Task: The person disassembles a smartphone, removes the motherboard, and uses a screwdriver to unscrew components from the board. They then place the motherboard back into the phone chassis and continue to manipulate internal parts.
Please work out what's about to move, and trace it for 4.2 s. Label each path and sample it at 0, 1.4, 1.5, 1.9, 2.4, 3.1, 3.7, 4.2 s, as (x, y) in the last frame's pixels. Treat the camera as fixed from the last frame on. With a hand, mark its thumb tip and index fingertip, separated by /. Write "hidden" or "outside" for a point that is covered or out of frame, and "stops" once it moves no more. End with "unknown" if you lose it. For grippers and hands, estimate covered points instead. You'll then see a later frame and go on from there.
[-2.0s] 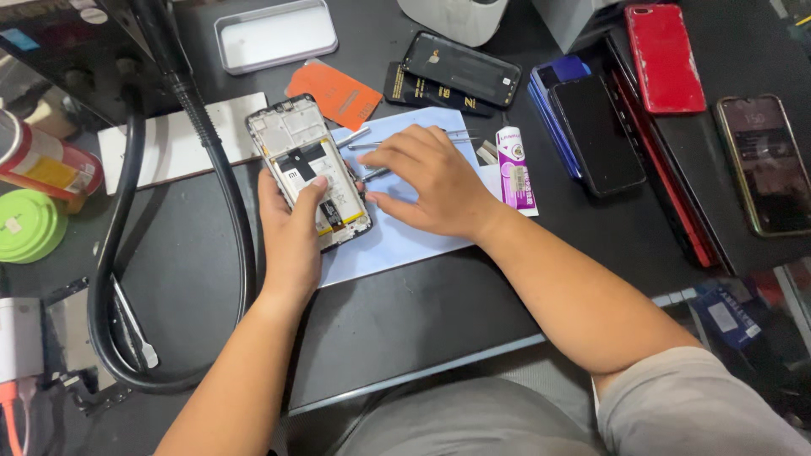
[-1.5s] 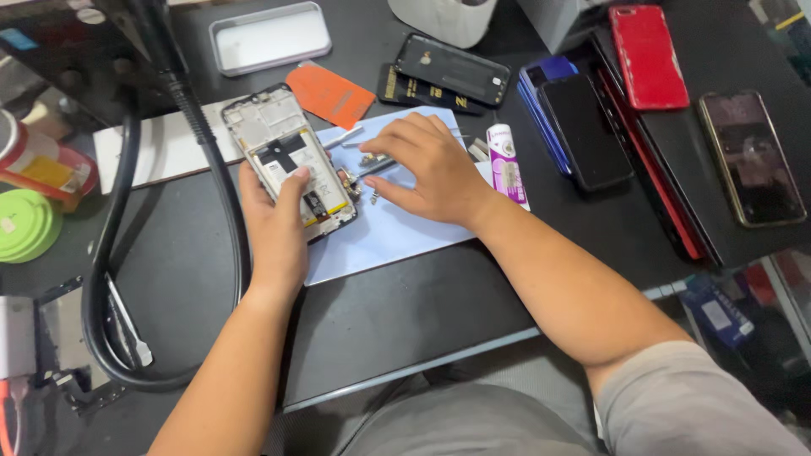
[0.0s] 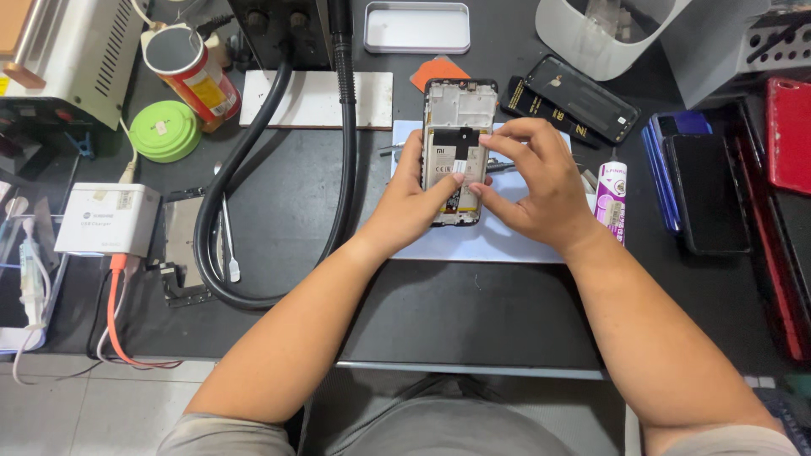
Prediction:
opened smartphone chassis with battery: (456, 152) (469, 158) (469, 158) (471, 156) (481, 164) (477, 169) (411, 130) (413, 133)
left hand: (459, 178)/(451, 137) (465, 175)/(459, 145) (466, 177)/(458, 147) (469, 184)/(457, 148) (482, 193)/(467, 159) (475, 181)/(468, 145) (434, 165)/(410, 117) (428, 162)/(414, 119)
right hand: (471, 187)/(485, 140) (462, 189)/(473, 142) (464, 184)/(478, 141) (484, 180)/(500, 152) (488, 181)/(506, 189) (491, 196)/(544, 174) (454, 205)/(476, 173) (469, 190)/(486, 168)

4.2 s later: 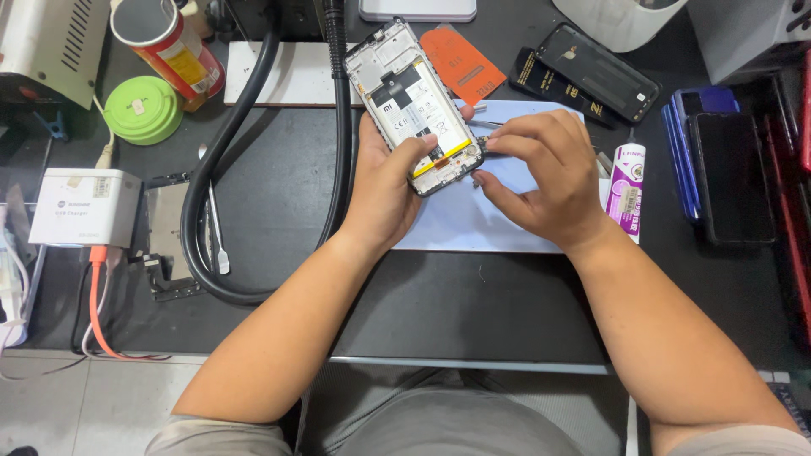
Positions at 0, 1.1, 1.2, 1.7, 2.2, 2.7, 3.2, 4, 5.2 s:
opened smartphone chassis with battery: (413, 108) (430, 103) (437, 109) (445, 152) (368, 114) (389, 98) (480, 214) (484, 222) (469, 219)
phone motherboard: hidden hidden hidden hidden (450, 155) (450, 155) (472, 138) (511, 106) (448, 125)
left hand: (430, 140)/(414, 91) (448, 155)/(414, 77) (454, 162)/(416, 80) (411, 123)/(490, 127) (327, 79)/(395, 72) (372, 90)/(376, 75) (482, 258)/(497, 181) (484, 267)/(511, 193) (452, 134)/(452, 109)
right hand: (475, 171)/(494, 147) (468, 204)/(497, 143) (459, 191)/(489, 137) (452, 233)/(477, 169) (483, 166)/(488, 142) (499, 184)/(493, 169) (468, 181)/(453, 128) (522, 134)/(545, 83) (486, 175)/(488, 166)

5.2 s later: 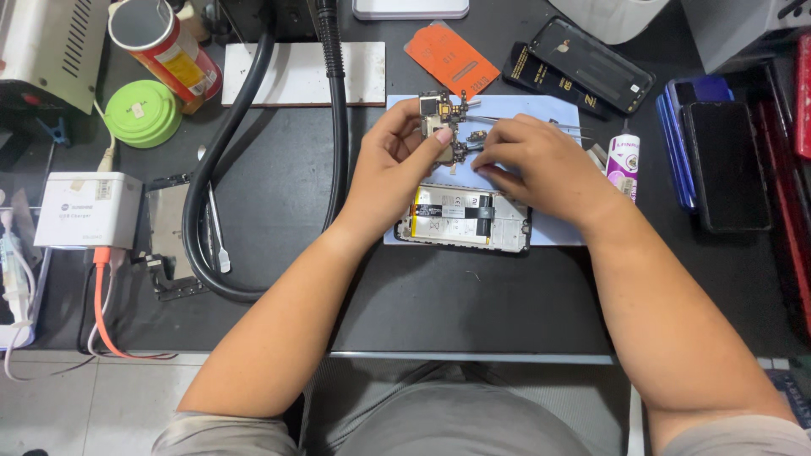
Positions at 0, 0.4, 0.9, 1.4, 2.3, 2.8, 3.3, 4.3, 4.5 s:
phone motherboard: (441, 127) (436, 127) (449, 122) (459, 140) (443, 126) (459, 144) (461, 150) (488, 141) (486, 139)
tiny black camera module: (476, 168) (509, 123) (512, 122) (520, 128) (505, 129) (489, 135) hidden hidden hidden
left hand: (445, 136)/(444, 111) (444, 131)/(447, 104) (455, 141)/(444, 105) (454, 160)/(457, 159) (445, 139)/(431, 92) (469, 150)/(469, 129) (471, 155)/(469, 132) (510, 305)/(503, 229) (517, 349)/(526, 289)
right hand: (480, 176)/(482, 167) (516, 123)/(509, 123) (517, 127)/(518, 118) (531, 132)/(533, 124) (509, 135)/(513, 126) (492, 145)/(498, 134) (492, 154)/(515, 107) (512, 142)/(542, 98) (512, 140)/(546, 101)

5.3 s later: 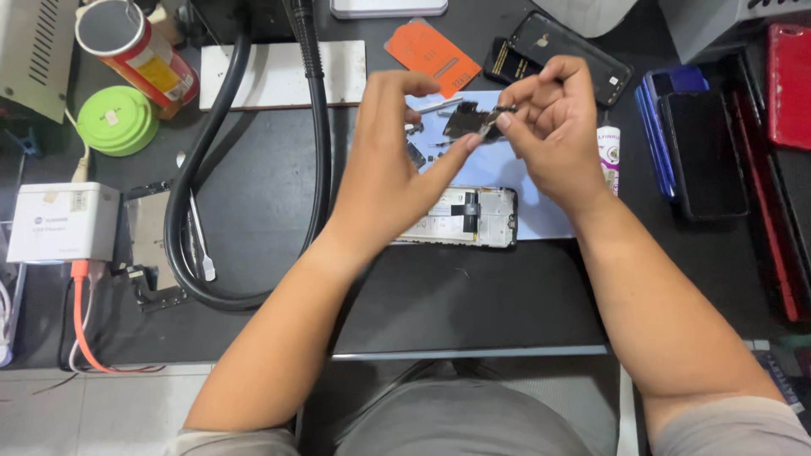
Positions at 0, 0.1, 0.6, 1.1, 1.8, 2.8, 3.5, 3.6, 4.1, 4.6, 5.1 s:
phone motherboard: (475, 123) (470, 127) (459, 138) (456, 136) (461, 121) (405, 97) (423, 104) (423, 100) (448, 115) (461, 121) (466, 122)
tiny camera module with flex tab: (435, 161) (435, 161) (435, 161) (435, 161) (435, 161) (435, 161) (443, 147) (447, 144) (461, 130) hidden hidden
left hand: (479, 139)/(441, 85) (476, 140)/(451, 95) (465, 152)/(456, 143) (463, 148)/(449, 141) (447, 158)/(453, 124) (406, 102)/(399, 84) (412, 104)/(411, 84) (410, 102)/(411, 84) (442, 126)/(444, 110) (453, 135)/(465, 107) (454, 133)/(469, 110)
right hand: (501, 119)/(539, 76) (495, 126)/(532, 90) (481, 137)/(512, 81) (481, 133)/(514, 98) (491, 120)/(483, 116) (441, 166)/(434, 147) (450, 149)/(448, 137) (457, 143)/(454, 133) (468, 134)/(471, 121) stops

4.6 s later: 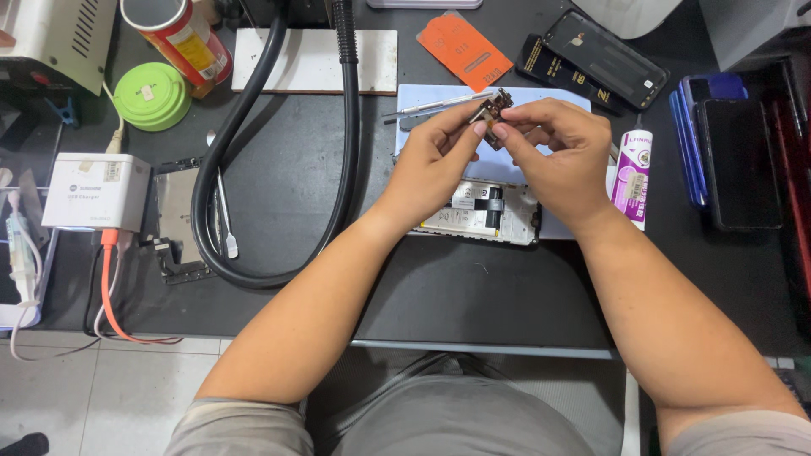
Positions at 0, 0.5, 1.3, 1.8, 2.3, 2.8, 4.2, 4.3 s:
phone motherboard: (492, 117) (497, 118) (499, 147) (503, 143) (509, 143) (508, 145) (492, 98) (492, 97)
left hand: (482, 130)/(496, 104) (484, 129)/(500, 106) (496, 142)/(508, 127) (497, 141)/(507, 130) (503, 142)/(512, 129) (503, 146)/(514, 125) (456, 100)/(461, 99) (457, 99)/(462, 100)
right hand: (500, 127)/(504, 113) (496, 131)/(503, 114) (502, 133)/(504, 124) (502, 137)/(504, 118) (508, 136)/(506, 121) (509, 135)/(510, 127) (505, 124)/(526, 69) (506, 124)/(524, 68)

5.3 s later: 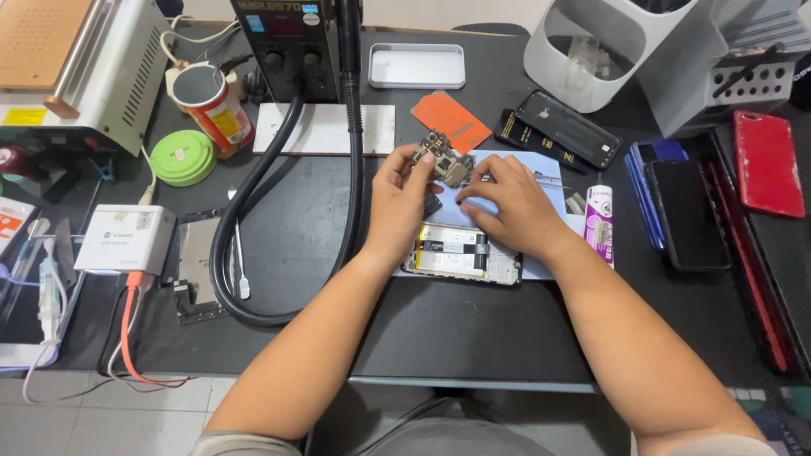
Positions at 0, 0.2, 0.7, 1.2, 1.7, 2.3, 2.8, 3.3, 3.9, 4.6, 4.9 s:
phone motherboard: (445, 160) (449, 167) (456, 174) (470, 175) (470, 178) (479, 184) (484, 186) (479, 183) (488, 183) (481, 174) (478, 176)
tiny black square component: (459, 203) (468, 201) (482, 178) (496, 163) (484, 176) hidden hidden hidden hidden hidden hidden
left hand: (431, 157)/(436, 151) (437, 160)/(441, 158) (450, 170)/(454, 161) (461, 180)/(458, 166) (467, 187)/(462, 172) (477, 193)/(477, 173) (466, 182)/(471, 176) (468, 188)/(473, 180) (475, 194)/(476, 179) (462, 179)/(458, 164) (463, 183)/(459, 164)
right hand: (464, 213)/(461, 202) (471, 209)/(474, 199) (484, 183)/(488, 174) (495, 172)/(499, 159) (485, 183)/(501, 165) (485, 180)/(505, 171) (477, 192)/(485, 178) (479, 191)/(485, 182) (486, 192)/(493, 186) (482, 190)/(487, 183) (480, 194)/(485, 186)

